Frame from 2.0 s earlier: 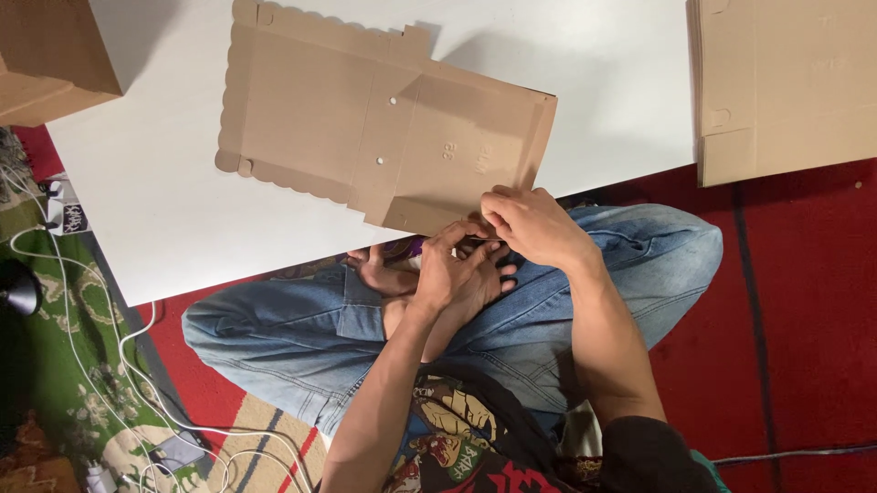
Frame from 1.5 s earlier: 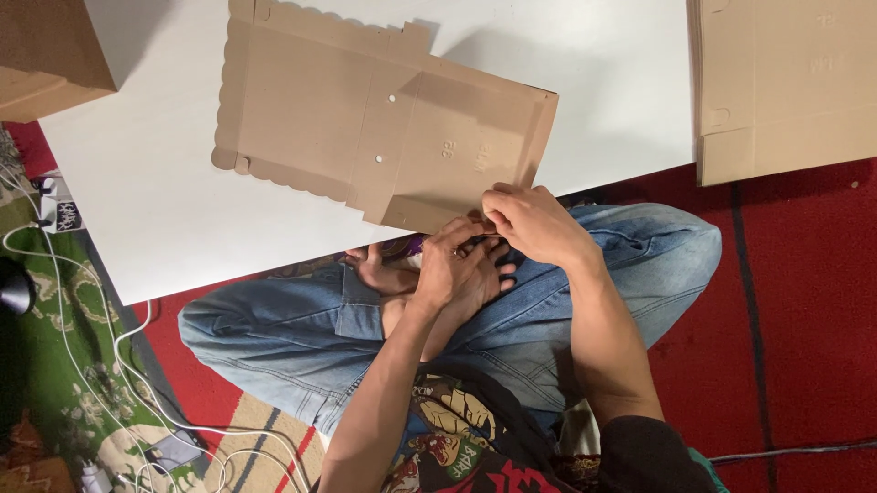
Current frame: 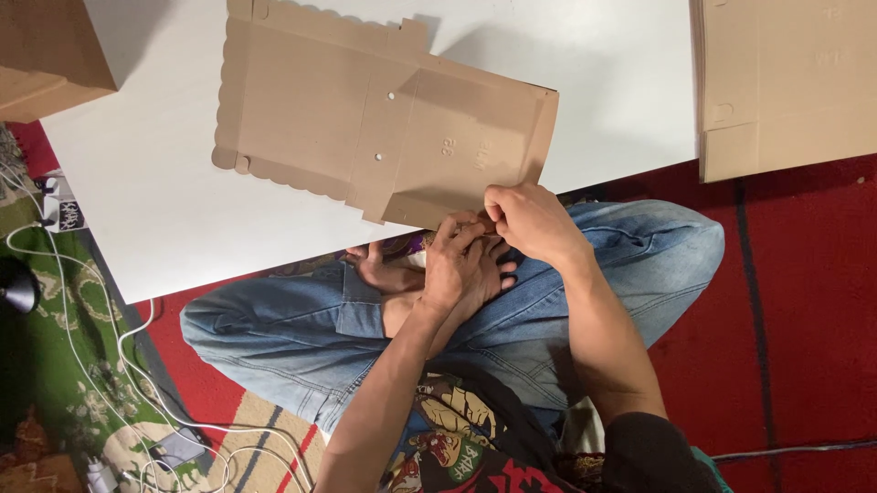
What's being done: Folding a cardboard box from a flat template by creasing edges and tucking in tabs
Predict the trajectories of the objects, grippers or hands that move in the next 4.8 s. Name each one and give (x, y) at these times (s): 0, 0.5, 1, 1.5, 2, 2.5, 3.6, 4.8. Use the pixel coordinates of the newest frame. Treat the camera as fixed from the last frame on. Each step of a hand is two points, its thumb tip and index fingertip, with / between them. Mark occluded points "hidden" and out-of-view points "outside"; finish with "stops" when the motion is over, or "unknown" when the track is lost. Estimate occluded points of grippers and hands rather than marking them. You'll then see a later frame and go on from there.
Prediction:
brown cardboard box template: (386, 126) (385, 126) (386, 127) (381, 126) (385, 127) (388, 131) (414, 125) (416, 121)
left hand: (482, 240)/(487, 229) (488, 233)/(493, 225) (482, 232)/(478, 220) (418, 231)/(402, 220) (336, 206)/(314, 184) (347, 223)/(325, 196) (438, 264)/(417, 238) (358, 216)/(341, 184)
right hand: (504, 223)/(499, 218) (503, 222)/(498, 205) (500, 214)/(491, 201) (478, 176)/(502, 158) (407, 232)/(393, 198) (444, 211)/(427, 209) (514, 143)/(502, 140) (397, 237)/(397, 197)

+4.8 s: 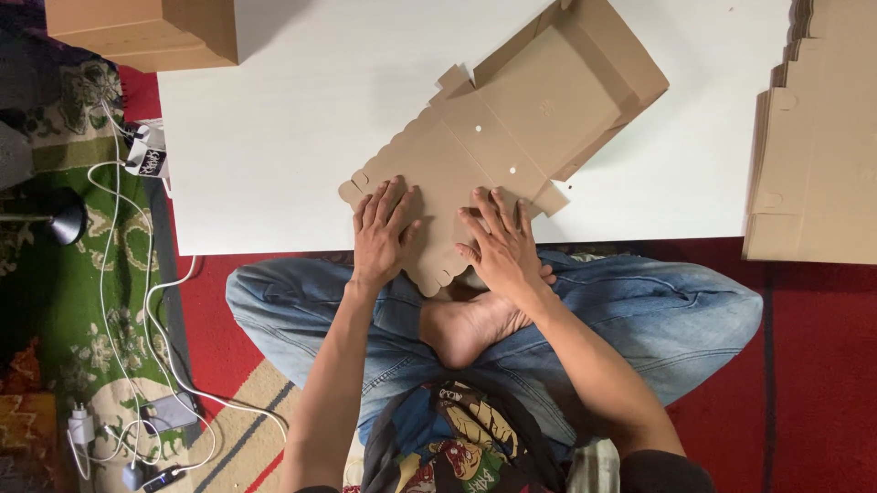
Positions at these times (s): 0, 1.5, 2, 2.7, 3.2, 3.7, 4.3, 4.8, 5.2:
brown cardboard box template: (496, 149) (468, 113) (472, 91) (458, 82) stops
left hand: (420, 221)/(413, 189) (461, 265)/(448, 221) (479, 257)/(451, 199) (459, 255)/(440, 192) (400, 229)/(379, 225) (403, 231)/(389, 230) (416, 236)/(406, 230) (405, 235)/(402, 226) (406, 230)/(397, 224)
right hand: (454, 248)/(461, 212) (502, 201)/(518, 169) (496, 218)/(514, 178) (482, 215)/(501, 171) (510, 228)/(540, 203) (515, 231)/(536, 213) (511, 235)/(523, 217) (517, 236)/(524, 220) (516, 227)/(524, 217)

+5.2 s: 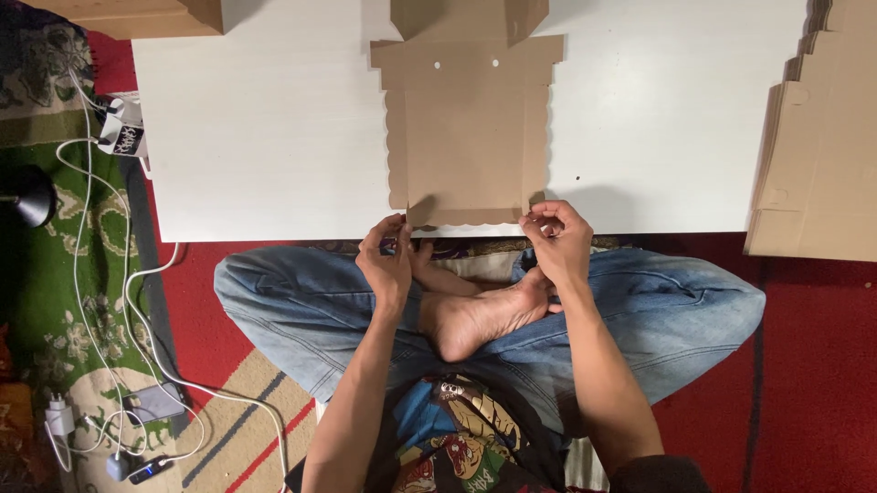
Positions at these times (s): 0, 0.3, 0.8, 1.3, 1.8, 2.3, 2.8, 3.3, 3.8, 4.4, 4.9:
brown cardboard box template: (467, 68) (466, 69) (466, 71) (467, 71) (467, 71) (467, 71) (467, 72) (467, 71) (467, 70) (466, 80) (451, 98)
left hand: (409, 223)/(399, 216) (408, 216)/(401, 212) (407, 206)/(398, 204) (406, 204)/(398, 204) (408, 203)/(399, 205) (406, 200)/(398, 203) (409, 200)/(385, 190) (403, 199)/(397, 197) (402, 200)/(400, 202) (380, 197)/(376, 205) (429, 247)/(418, 231)
right hand: (521, 222)/(531, 211) (520, 217)/(532, 207) (523, 209)/(533, 202) (521, 206)/(533, 200) (524, 204)/(534, 200) (526, 203)/(534, 198) (524, 200)/(541, 194) (521, 200)/(534, 194) (520, 199)/(532, 193) (496, 221)/(507, 214) (447, 244)/(464, 244)

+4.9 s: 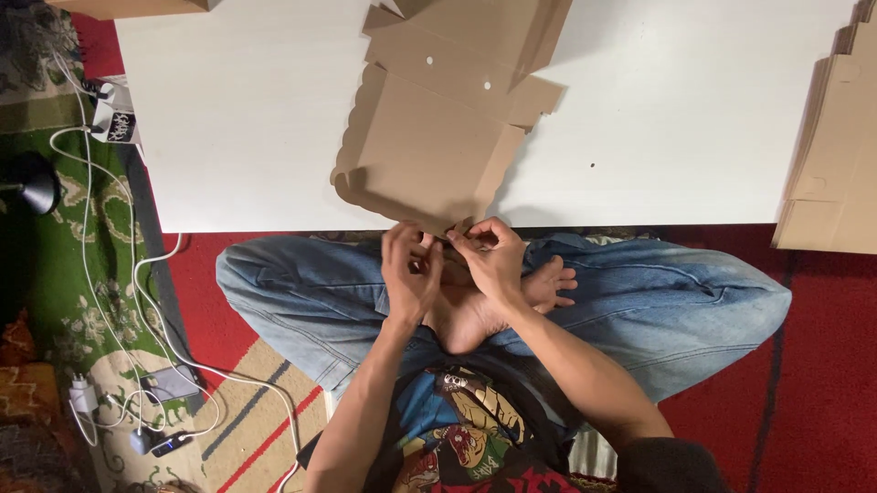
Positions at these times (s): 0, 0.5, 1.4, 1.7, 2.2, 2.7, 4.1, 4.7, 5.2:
left hand: (432, 240)/(420, 224) (437, 249)/(432, 233) (444, 243)/(439, 238) (448, 245)/(445, 239) (447, 244)/(446, 240) (445, 244)/(443, 237) (446, 233)/(445, 220) (452, 234)/(455, 221) (460, 234)/(463, 221)
right hand: (452, 235)/(470, 235) (438, 246)/(449, 247) (454, 240)/(466, 229) (453, 240)/(465, 230) (446, 238)/(461, 232) (450, 239)/(458, 233) (457, 241)/(457, 231) stops

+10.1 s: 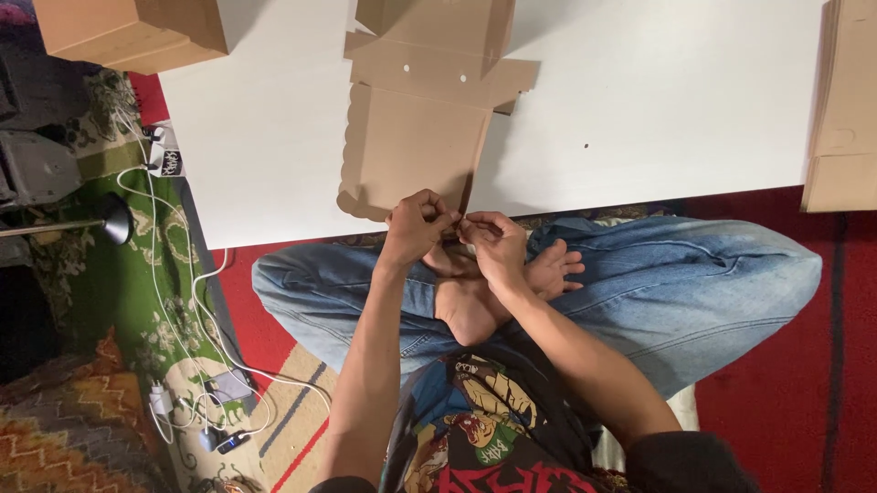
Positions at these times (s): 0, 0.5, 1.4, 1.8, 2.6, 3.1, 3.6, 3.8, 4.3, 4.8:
brown cardboard box template: (434, 77) (431, 74) (436, 72) (442, 78) (414, 95) (420, 89) (417, 83) (416, 84) (421, 86) (425, 78)
left hand: (452, 219)/(446, 214) (378, 203)/(363, 199) (357, 208)/(358, 206) (385, 216)/(381, 214) (430, 242)/(421, 241) (456, 239)/(438, 238) (443, 230)/(437, 233) (443, 232)/(436, 233) (449, 226)/(443, 228) (461, 223)/(449, 221)
right hand: (459, 221)/(464, 218) (454, 220)/(480, 208) (475, 221)/(483, 209) (493, 210)/(500, 205) (508, 197)/(539, 171) (455, 250)/(446, 232) (455, 231)/(452, 225) (454, 230)/(453, 226) (455, 226)/(458, 224) (472, 222)/(465, 226)

